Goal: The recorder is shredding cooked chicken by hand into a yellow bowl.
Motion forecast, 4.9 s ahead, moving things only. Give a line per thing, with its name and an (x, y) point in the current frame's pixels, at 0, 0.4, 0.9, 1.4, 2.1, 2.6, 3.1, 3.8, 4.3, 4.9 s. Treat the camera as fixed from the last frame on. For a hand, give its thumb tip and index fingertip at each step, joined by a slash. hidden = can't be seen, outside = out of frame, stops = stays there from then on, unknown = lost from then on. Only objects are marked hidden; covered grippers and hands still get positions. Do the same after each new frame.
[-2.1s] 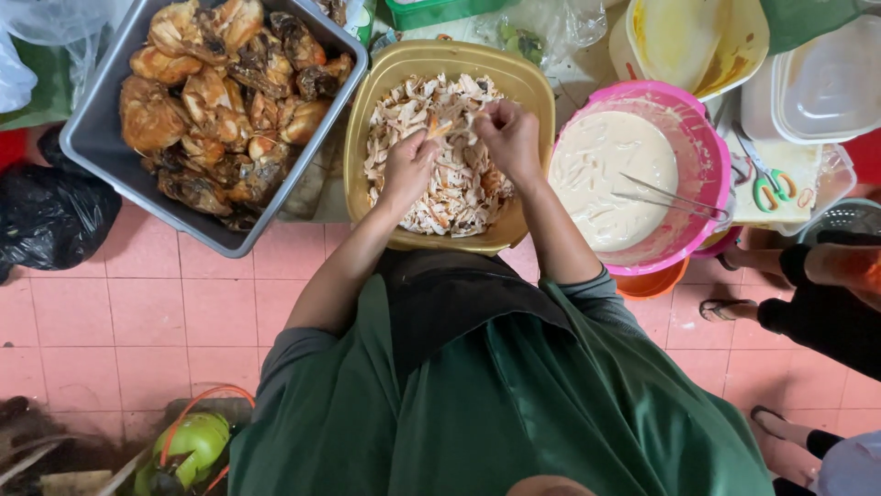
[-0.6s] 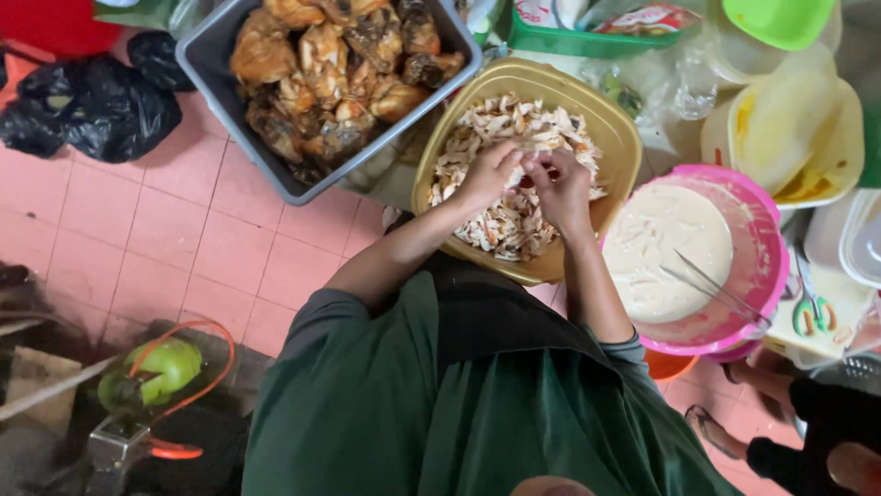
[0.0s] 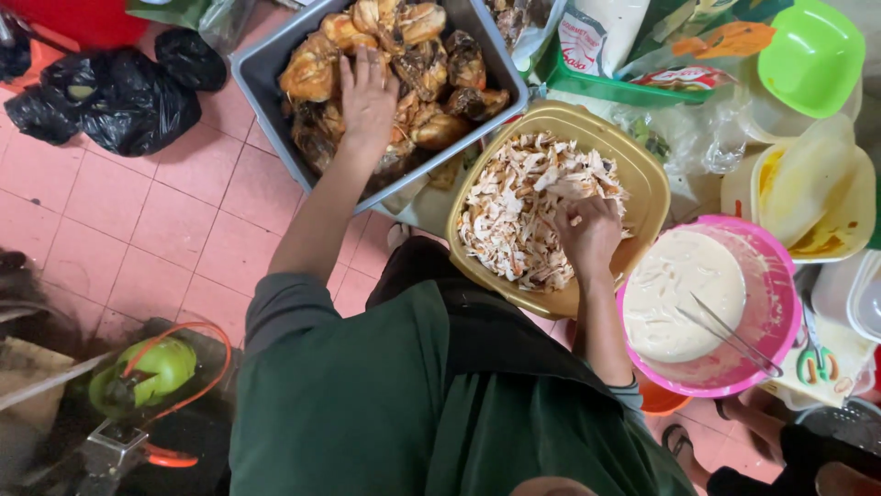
browned bone-in chicken breast piece: (366, 74) (370, 84) (508, 136) (605, 185) (589, 170) (590, 168) (608, 167) (576, 193) (575, 192) (561, 191)
left hand: (379, 109)/(391, 75) (375, 84)/(377, 66) (485, 131)/(487, 118) (506, 172)/(514, 158) (492, 200)/(508, 198) (552, 187)/(561, 160) (572, 158)/(574, 159) (563, 221)/(581, 173) (564, 216)/(580, 171) (552, 217)/(566, 181)
right hand: (564, 210)/(571, 216) (565, 208)/(569, 206) (542, 198)/(555, 167) (602, 185)/(621, 173) (543, 238)/(544, 234) (597, 194)/(606, 163) (600, 199)/(638, 150) (586, 203)/(605, 166) (582, 207)/(601, 179) (574, 207)/(587, 186)

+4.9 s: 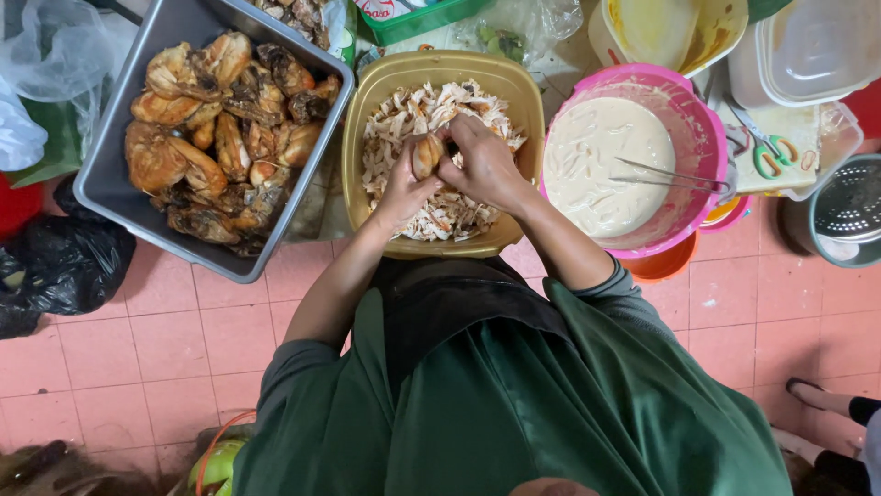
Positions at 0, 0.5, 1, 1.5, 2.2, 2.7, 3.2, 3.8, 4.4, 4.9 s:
browned bone-in chicken breast piece: (429, 153) (438, 141) (435, 153) (478, 115) (459, 112) (464, 117) (477, 112) (487, 124) stops
oblong chunk of chicken breast meat: hidden hidden hidden (431, 155) (414, 132) stops
left hand: (447, 177)/(439, 138) (449, 171)/(418, 113) (442, 163)/(428, 124) (439, 161)/(420, 137) (446, 130)/(438, 95) (454, 130)/(447, 131) (401, 119)/(401, 102) (433, 151)/(433, 134) (432, 156)/(438, 141) (443, 202)/(438, 205)
right hand: (447, 162)/(446, 136) (454, 153)/(449, 114) (447, 160)/(444, 127) (486, 115)/(482, 101) (462, 130)/(455, 129) (465, 127)/(470, 122) (476, 116)/(482, 106) (443, 158)/(445, 142) (462, 158)/(460, 151) (456, 196)/(453, 189)

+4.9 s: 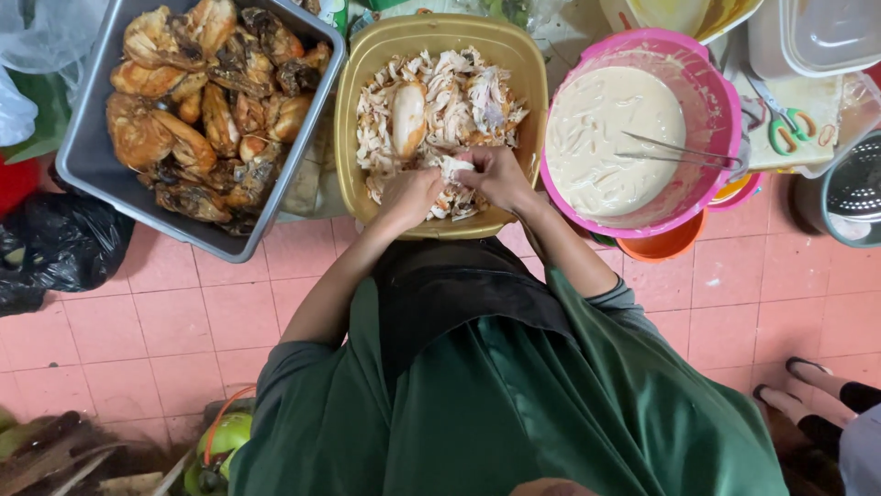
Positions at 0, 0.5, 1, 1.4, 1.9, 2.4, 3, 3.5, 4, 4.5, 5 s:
browned bone-in chicken breast piece: (489, 105) (489, 105) (517, 113) (481, 104) (479, 108) (491, 108) (494, 110) (494, 110) (490, 123) (500, 109) (467, 86)
left hand: (442, 181)/(437, 183) (438, 173)/(432, 158) (493, 104)/(503, 70) (468, 102)/(469, 82) (460, 112)/(461, 107) (431, 117)/(438, 95) (437, 128)/(424, 132) (424, 156)/(405, 149) (460, 114)/(474, 96) (464, 112)/(467, 99) (455, 112)/(452, 112)
right hand: (455, 175)/(452, 167) (485, 159)/(489, 153) (519, 126)/(530, 99) (482, 114)/(488, 79) (487, 108)/(493, 94) (490, 105)/(488, 80) (465, 135)/(468, 120) (460, 183)/(465, 179) (495, 100)/(496, 92) (534, 104)/(527, 97) (482, 105)/(481, 82)

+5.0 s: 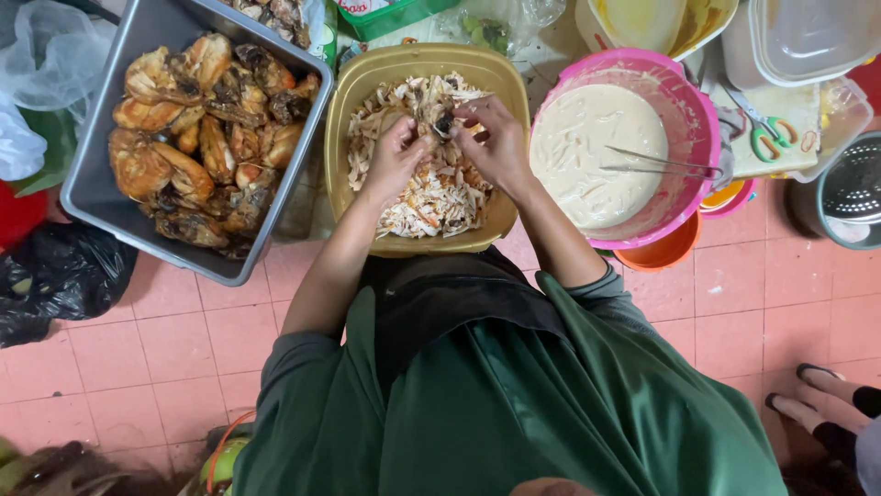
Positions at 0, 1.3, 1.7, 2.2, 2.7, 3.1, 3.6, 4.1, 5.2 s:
browned bone-in chicken breast piece: (435, 116) (416, 118) (422, 120) (425, 128) (429, 129) (432, 123) (428, 133) (428, 124) (436, 148)
left hand: (432, 138)/(430, 138) (412, 139)/(405, 123) (420, 143)/(415, 122) (420, 156)/(425, 125) (416, 153)/(421, 135) (434, 145)/(433, 121) (410, 135)/(412, 128) (424, 140)/(425, 117) (433, 148)/(415, 132)
right hand: (455, 130)/(453, 109) (446, 162)/(448, 159) (434, 154)/(436, 114) (440, 155)/(439, 142) (455, 128)/(457, 119) (439, 139)/(437, 136) (471, 112)/(475, 142) (449, 131)/(444, 107) (444, 129)/(440, 131)

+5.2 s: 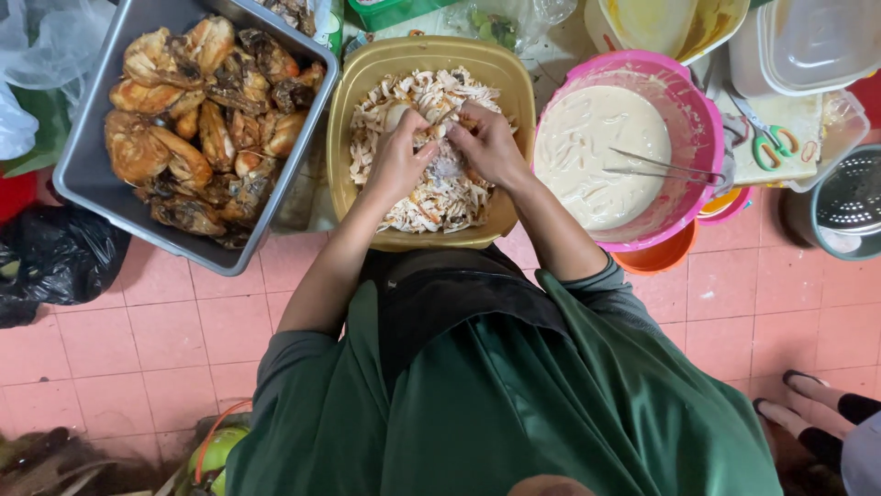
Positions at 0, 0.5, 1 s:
browned bone-in chicken breast piece: (442, 143) (438, 165) (438, 165)
left hand: (437, 143)/(421, 127) (435, 145)/(425, 129) (425, 130)/(410, 121)
right hand: (449, 125)/(445, 127) (438, 145)/(431, 131) (447, 140)/(448, 123)

